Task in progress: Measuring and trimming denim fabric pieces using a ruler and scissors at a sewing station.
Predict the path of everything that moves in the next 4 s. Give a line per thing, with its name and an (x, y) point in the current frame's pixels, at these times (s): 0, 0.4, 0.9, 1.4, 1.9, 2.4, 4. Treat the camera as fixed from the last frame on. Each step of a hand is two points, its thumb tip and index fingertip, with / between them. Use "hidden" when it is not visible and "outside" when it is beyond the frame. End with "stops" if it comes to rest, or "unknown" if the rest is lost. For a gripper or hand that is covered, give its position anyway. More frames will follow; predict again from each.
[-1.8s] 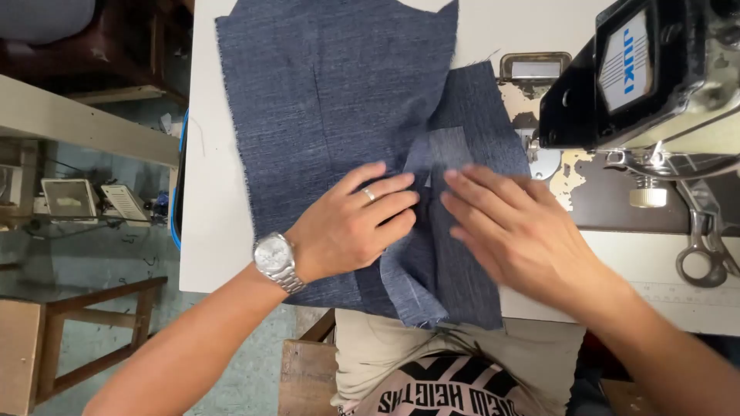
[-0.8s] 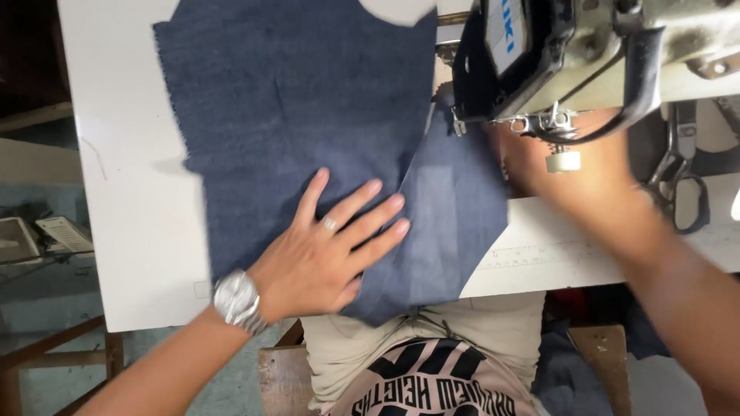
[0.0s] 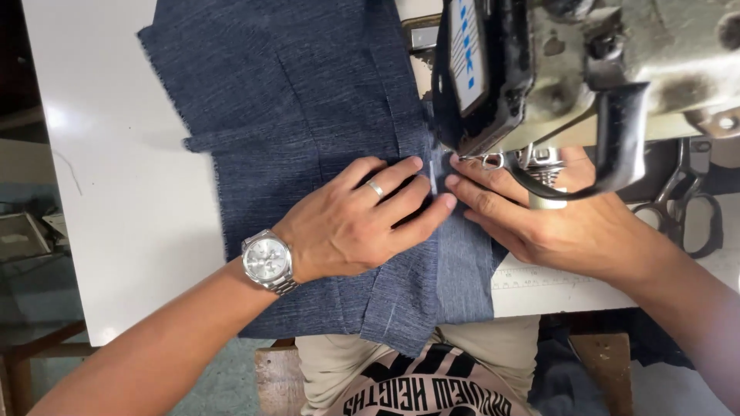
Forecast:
blue denim garment piece: (330, 168) (328, 171) (332, 172) (340, 169) (333, 167) (338, 164) (345, 164)
left hand: (420, 215)/(431, 201) (399, 222)/(428, 203) (389, 268)/(424, 244) (397, 234)/(430, 214) (391, 238)/(434, 200) (394, 201)/(435, 159) (392, 217)/(432, 151)
right hand: (470, 210)/(458, 179) (473, 192)/(474, 163) (511, 166)/(444, 178) (511, 152)/(523, 157) (470, 210)/(460, 188) (485, 173)/(469, 137) (686, 323)/(677, 293)

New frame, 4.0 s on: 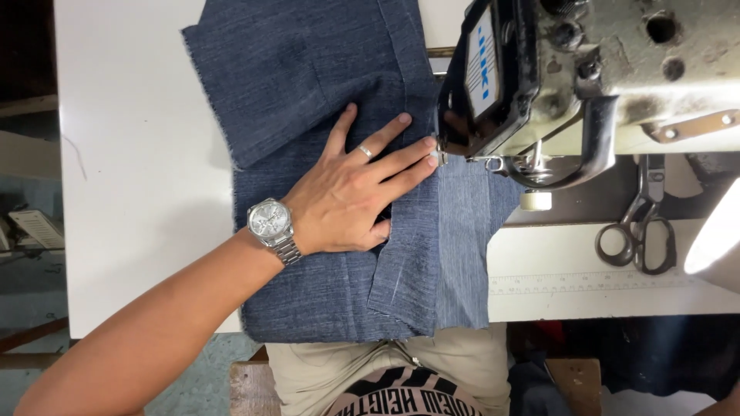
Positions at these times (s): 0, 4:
blue denim garment piece: (353, 168) (374, 176)
left hand: (392, 221)/(435, 160) (398, 219)/(375, 152)
right hand: (654, 332)/(646, 304) outside

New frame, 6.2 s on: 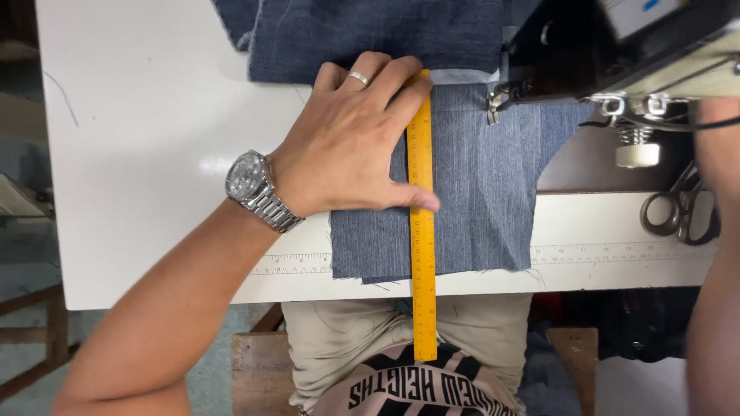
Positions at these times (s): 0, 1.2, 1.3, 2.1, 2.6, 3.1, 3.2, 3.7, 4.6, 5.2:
yellow ruler: (422, 216) (420, 211) (426, 225) (372, 246) (363, 226) (360, 224) (365, 222) (364, 207) (413, 251) outside
round orange tailor's chalk: hidden (538, 313) (473, 351) (384, 371) (379, 349) (387, 352) (438, 330) (403, 202) (458, 382) (714, 182)
left hand: (437, 211)/(424, 84) (427, 228)/(429, 77) (429, 229)/(429, 81) (387, 184)/(374, 113) (384, 138)/(380, 77) (393, 139)/(371, 77) (394, 139)/(371, 75) (392, 197)/(375, 74) (395, 158)/(362, 33) (475, 207)/(478, 115)
right hand: (715, 96)/(678, 145) (530, 321)/(511, 309) (478, 348)/(458, 343) (385, 365)/(370, 361) (383, 346)/(373, 342) (398, 348)/(382, 345) (444, 338)/(429, 329) (411, 208)/(405, 192) (465, 384)/(452, 381) (708, 188)/(717, 182)

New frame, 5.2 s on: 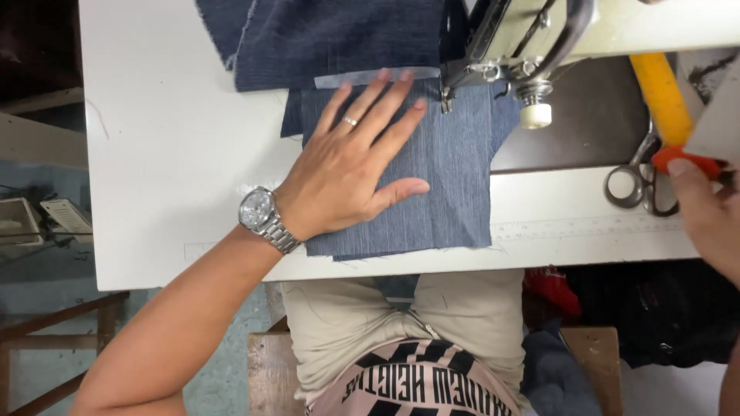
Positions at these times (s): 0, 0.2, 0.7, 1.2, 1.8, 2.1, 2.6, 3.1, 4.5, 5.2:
blue denim garment piece: (370, 110) (375, 105) (373, 106) (366, 87) (367, 78) (363, 76) (365, 59) (349, 77) (308, 128) (303, 123)
yellow ruler: (661, 98) (613, 105) stops
round orange tailor's chalk: (684, 163) (644, 157) (618, 104) stops
left hand: (426, 192)/(423, 109) (429, 206)/(437, 147) (418, 243)/(454, 173) (417, 209)/(452, 137) (396, 227)/(442, 162) (394, 216)/(442, 150) (353, 194)/(429, 158) (387, 219)/(446, 149) (431, 220)/(459, 120) (359, 157)/(349, 84)
right hand: (680, 170)/(693, 165) (642, 145)/(654, 132) (478, 180)/(474, 163) (492, 148)/(470, 119) (468, 189)/(459, 154) (476, 179)/(466, 147) (460, 187)/(451, 153) (548, 153)/(478, 156) (547, 108)/(485, 112) (474, 183)/(474, 154)

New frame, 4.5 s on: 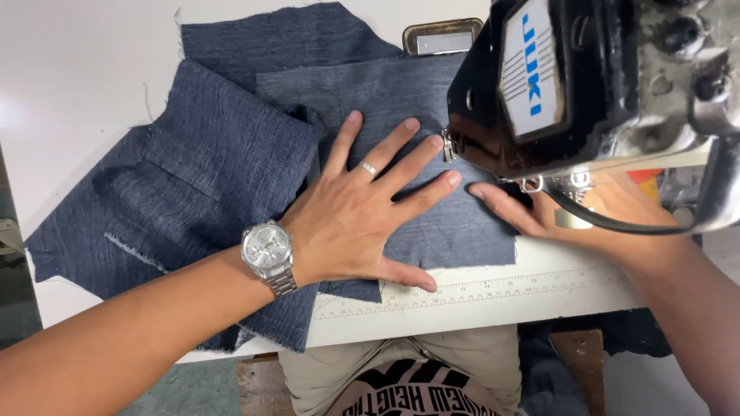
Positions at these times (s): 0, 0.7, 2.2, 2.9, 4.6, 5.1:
blue denim garment piece: (283, 173) (279, 180) (276, 171) (289, 163) (345, 215) (363, 220)
left hand: (432, 291)/(457, 176) (348, 228)/(331, 147) (416, 280)/(450, 203) (378, 275)/(434, 221) (462, 297)/(440, 177) (413, 317)/(448, 209)
right hand: (545, 143)/(482, 154) (475, 244)/(475, 213) (485, 227)/(474, 187) (465, 247)/(462, 214) (536, 165)/(486, 147) (484, 208)/(467, 181)

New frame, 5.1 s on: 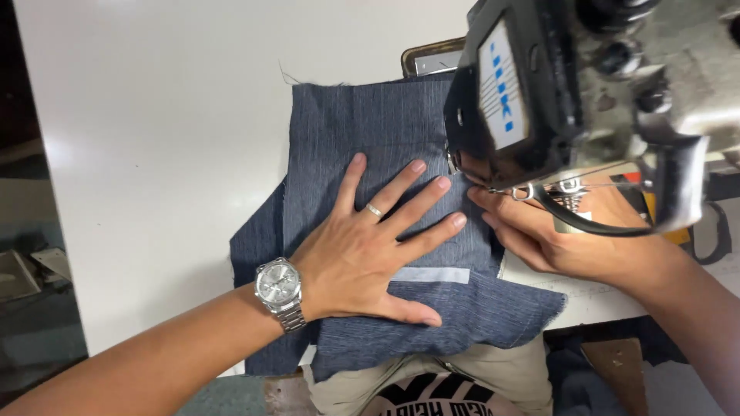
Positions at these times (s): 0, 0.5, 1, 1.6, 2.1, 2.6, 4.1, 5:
blue denim garment piece: (382, 231) (382, 226) (387, 223) (390, 216) (394, 204) (400, 228) (348, 189) (336, 193)
left hand: (435, 324)/(463, 216) (446, 313)/(458, 195) (450, 319)/(462, 218) (444, 329)/(462, 218) (429, 307)/(422, 193) outside (443, 250)/(446, 247) (437, 252)/(448, 243)
right hand: (499, 214)/(480, 188) (538, 220)/(532, 197) (619, 303)/(597, 279) (657, 286)/(636, 258) unknown

